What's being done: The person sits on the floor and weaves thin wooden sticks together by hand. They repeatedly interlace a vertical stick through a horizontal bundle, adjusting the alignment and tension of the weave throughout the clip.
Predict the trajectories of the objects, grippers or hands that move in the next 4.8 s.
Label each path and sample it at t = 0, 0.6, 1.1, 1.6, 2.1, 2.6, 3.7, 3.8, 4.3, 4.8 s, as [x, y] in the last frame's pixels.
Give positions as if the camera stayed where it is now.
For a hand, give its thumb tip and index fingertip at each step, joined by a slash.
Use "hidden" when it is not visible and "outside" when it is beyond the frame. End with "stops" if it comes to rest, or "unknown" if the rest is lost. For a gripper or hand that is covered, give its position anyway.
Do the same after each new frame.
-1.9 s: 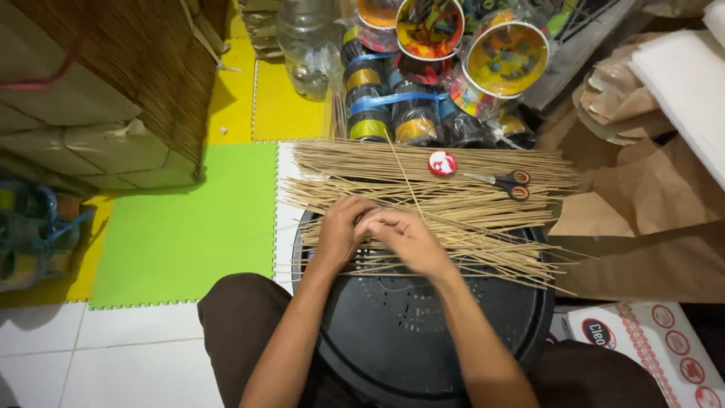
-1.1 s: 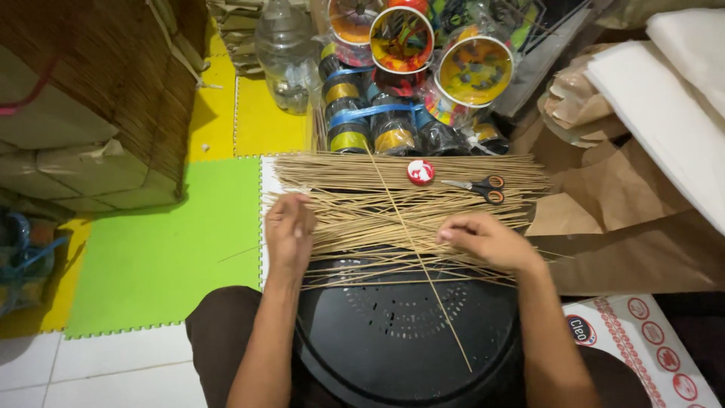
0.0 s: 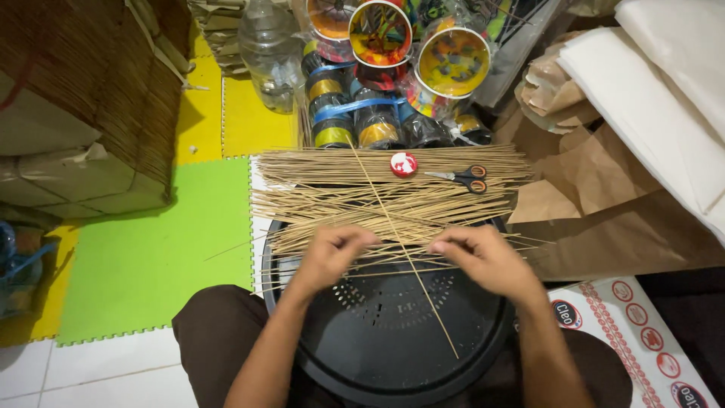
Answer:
left hand: [374, 238]/[381, 239] [380, 237]/[372, 190] [351, 229]/[359, 235] [317, 204]/[308, 190] [401, 257]/[407, 255] [353, 221]/[357, 221] [399, 264]/[402, 260] [394, 258]/[396, 260] [380, 247]/[380, 234] [371, 230]/[371, 217]
right hand: [434, 242]/[425, 248] [438, 240]/[429, 243] [447, 243]/[436, 245] [459, 230]/[448, 230] [418, 251]/[409, 254] [427, 238]/[418, 240] [408, 255]/[398, 257] [411, 253]/[403, 255] [409, 239]/[404, 239] [393, 239]/[388, 240]

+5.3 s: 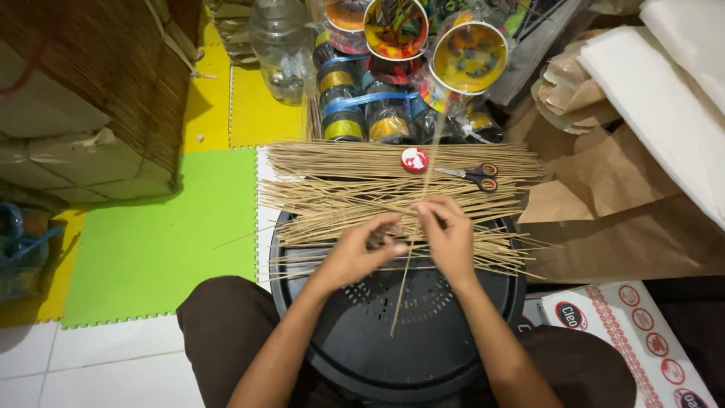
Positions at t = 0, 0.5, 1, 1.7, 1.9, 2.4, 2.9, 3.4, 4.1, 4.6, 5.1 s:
long thin wooden stick: [419, 221] [466, 179] [468, 177] [435, 186] [436, 188] [439, 194] [431, 205] [426, 227] [419, 243] stops
left hand: [407, 252]/[404, 218] [418, 267]/[419, 259] [425, 273]/[424, 271] [397, 248]/[399, 247] [379, 220]/[381, 212] [391, 239]/[383, 235] [409, 285]/[403, 294] [414, 270]/[416, 275] [418, 259]/[425, 255] stops
right hand: [421, 208]/[412, 207] [457, 192]/[448, 190] [457, 195]/[447, 195] [423, 229]/[417, 231] [421, 242]/[414, 246] [419, 251]/[413, 253] [419, 239]/[411, 240] [426, 227]/[419, 227] [419, 231]/[410, 231] [459, 219]/[452, 220] [428, 246]/[420, 241]

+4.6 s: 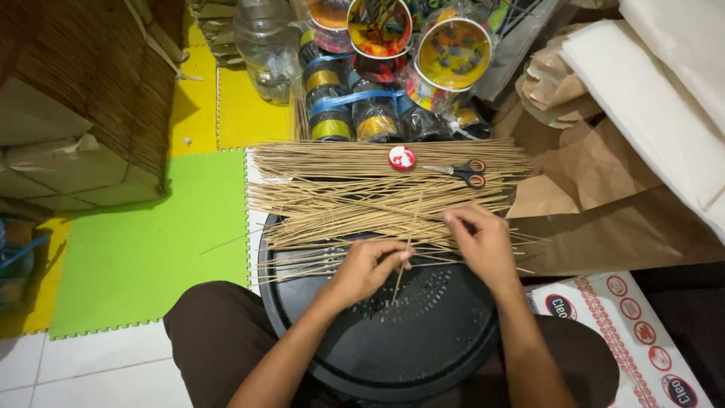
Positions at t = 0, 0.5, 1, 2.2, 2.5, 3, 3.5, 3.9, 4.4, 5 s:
right hand: [447, 217]/[441, 217] [417, 244]/[408, 240] [417, 243]/[411, 241] [419, 241]/[412, 235] [417, 244]/[416, 223] [412, 243]/[409, 238] stops

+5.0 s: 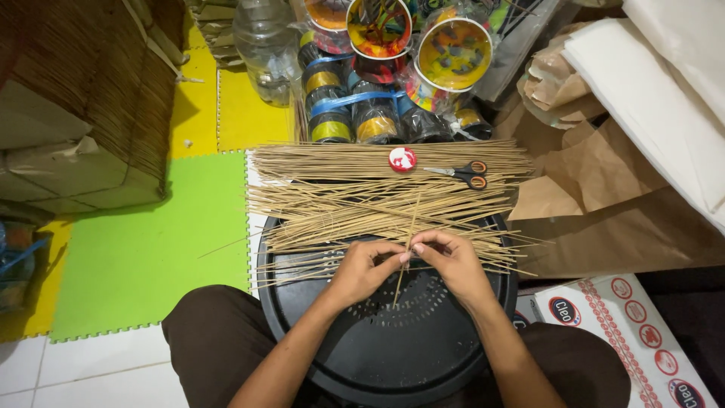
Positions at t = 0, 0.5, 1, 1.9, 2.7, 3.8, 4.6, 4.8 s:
long thin wooden stick: [407, 249] [407, 249] [406, 249] [406, 248] [403, 248] [389, 239] [393, 234] [392, 233]
left hand: [406, 259]/[412, 255] [403, 259]/[409, 257] [403, 257]/[408, 259] [405, 258]/[404, 247] [403, 254]/[404, 240] [392, 239]/[391, 226] [394, 224]/[396, 213] [391, 216]/[392, 204]
right hand: [412, 247]/[408, 240] [410, 249]/[411, 230] [408, 251]/[412, 231] [408, 251]/[416, 232] [400, 254]/[400, 238] [401, 248]/[399, 240] [405, 212]/[404, 202] [406, 207]/[404, 199]

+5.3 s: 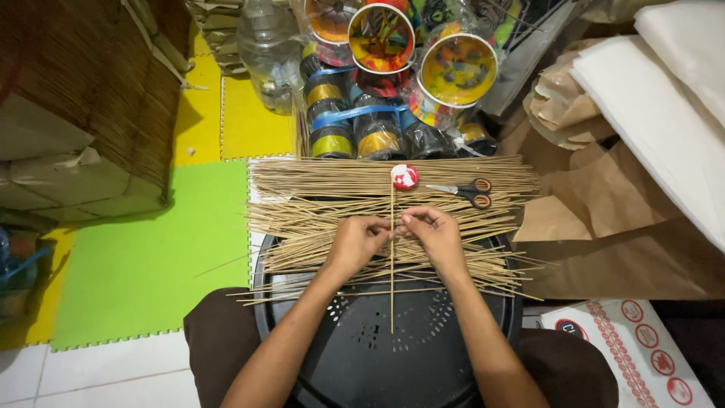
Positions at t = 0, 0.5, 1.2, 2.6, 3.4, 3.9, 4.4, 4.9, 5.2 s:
long thin wooden stick: [392, 252] [393, 253] [394, 253] [402, 223] hidden hidden hidden hidden hidden
left hand: [391, 235]/[394, 223] [388, 237]/[394, 230] [385, 229]/[391, 224] [394, 272]/[399, 264] [385, 241]/[386, 234] [385, 234]/[382, 234] [379, 227]/[380, 225] [378, 232]/[385, 231] [378, 240]/[387, 231]
right hand: [403, 219]/[401, 211] [399, 222]/[399, 214] [399, 223]/[396, 215] [407, 226]/[404, 221] [412, 230]/[407, 225] [413, 229]/[408, 224] [419, 229]/[417, 225] [415, 229]/[411, 227] [410, 232]/[404, 231]

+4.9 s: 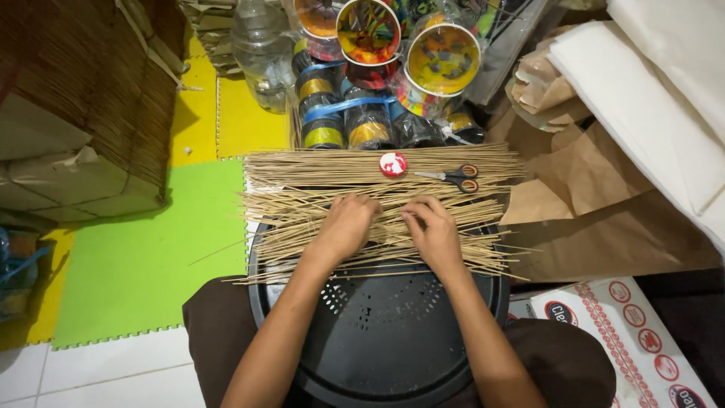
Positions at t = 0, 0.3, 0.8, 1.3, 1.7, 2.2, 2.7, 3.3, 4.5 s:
long thin wooden stick: hidden hidden hidden [371, 198] [429, 199] [392, 207] [388, 260] [371, 249] [396, 267]
left hand: [368, 218]/[375, 217] [367, 224]/[376, 215] [338, 224]/[341, 225] [316, 203]/[315, 181] [361, 240]/[362, 244] [383, 280]/[379, 285] [362, 209]/[370, 203] [367, 207]/[368, 199] [398, 244]/[401, 244]
right hand: [403, 213]/[399, 211] [398, 216]/[392, 215] [396, 216]/[390, 214] [428, 202]/[426, 201] [443, 193]/[441, 194] [409, 222]/[408, 217] [377, 251]/[374, 243] [431, 215]/[429, 209] [406, 213]/[403, 207]

